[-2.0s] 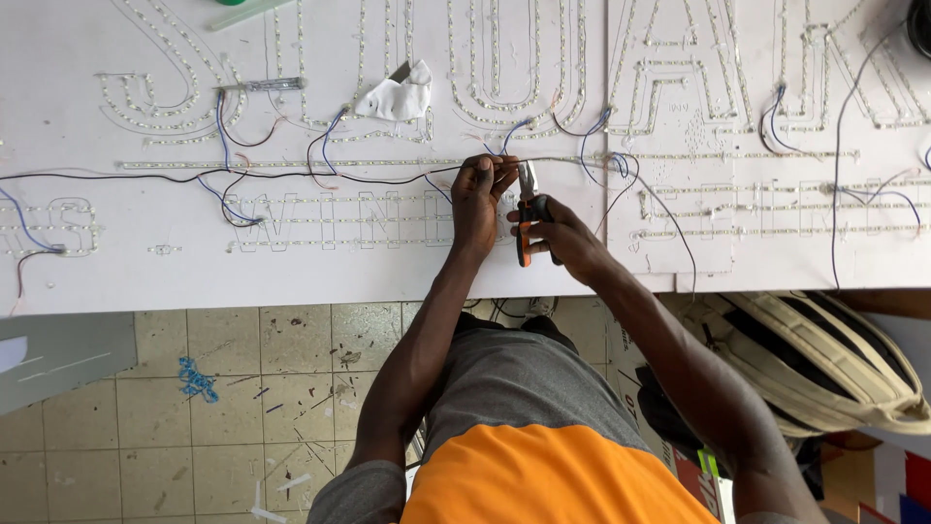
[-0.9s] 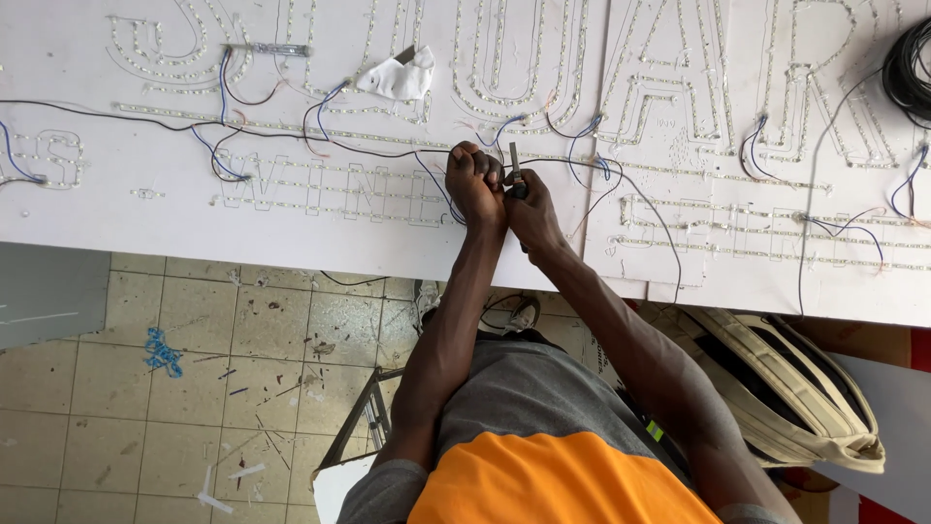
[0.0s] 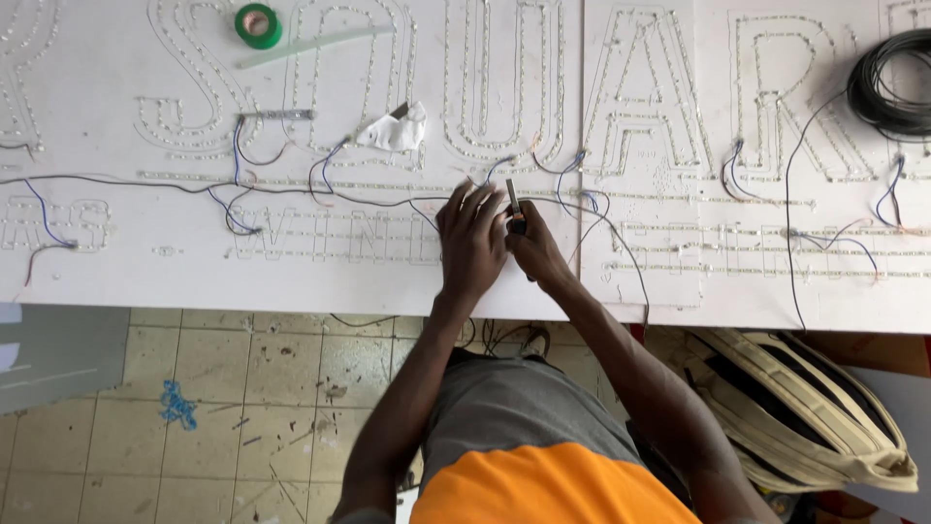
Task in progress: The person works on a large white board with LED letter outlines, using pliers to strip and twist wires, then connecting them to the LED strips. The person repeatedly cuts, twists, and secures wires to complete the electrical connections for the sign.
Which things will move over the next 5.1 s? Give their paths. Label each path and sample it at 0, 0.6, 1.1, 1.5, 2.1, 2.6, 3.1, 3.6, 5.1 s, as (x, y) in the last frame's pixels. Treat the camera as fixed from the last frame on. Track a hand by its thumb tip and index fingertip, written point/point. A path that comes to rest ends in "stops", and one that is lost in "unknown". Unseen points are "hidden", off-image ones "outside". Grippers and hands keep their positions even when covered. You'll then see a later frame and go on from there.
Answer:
orange and black pliers: (515, 217) (581, 210) (585, 230) stops
long black wire: (487, 199) (490, 175) (478, 155) (508, 195) (508, 199) (507, 196) (514, 189) (511, 196) (505, 195)
left hand: (503, 213)/(505, 193) (501, 176)/(492, 183) (483, 157)/(488, 161) (513, 203)/(516, 197) (506, 206)/(510, 205) (509, 204)/(510, 196) (514, 197)/(520, 194) (510, 196)/(515, 199) (511, 198)/(516, 206)
right hand: (508, 248)/(502, 218) (580, 233)/(587, 204) (480, 189)/(478, 187) (525, 217)/(518, 219) (521, 194)/(516, 191) (520, 194)/(516, 191) (520, 184)/(518, 185) (525, 217)/(525, 201) (516, 202)/(512, 200)

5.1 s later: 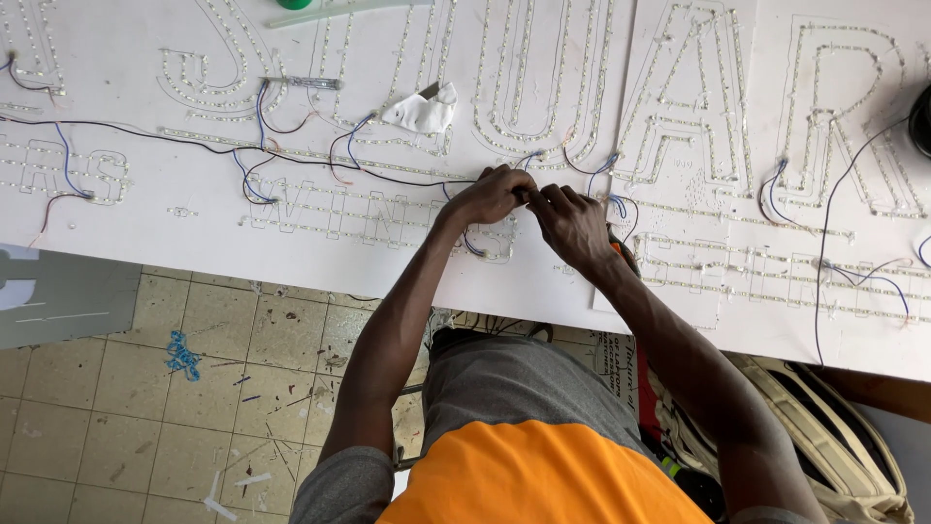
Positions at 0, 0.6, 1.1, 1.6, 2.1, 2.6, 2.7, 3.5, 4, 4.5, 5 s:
left hand: (530, 197)/(534, 205) (528, 192)/(533, 199) (525, 194)/(527, 199) (535, 193)/(538, 196) (530, 187)/(534, 191) (525, 187)/(529, 194) stops
right hand: (535, 203)/(532, 200) (555, 189)/(550, 186) (532, 192)/(534, 198) (552, 174)/(542, 171) (546, 194)/(533, 188) (540, 191)/(534, 200) (542, 203)/(532, 199) (531, 190)/(533, 187) (541, 184)/(535, 179) (533, 188)/(529, 198) (534, 187)/(543, 198)

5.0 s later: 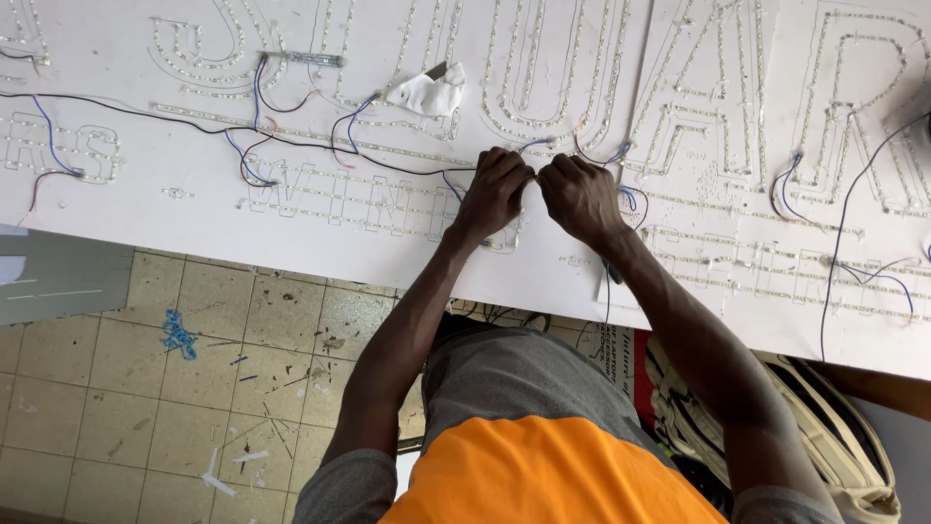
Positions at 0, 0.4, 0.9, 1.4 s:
right hand: (543, 176)/(552, 187) (546, 169)/(555, 166) (544, 185)/(543, 204) (549, 196)/(558, 203)

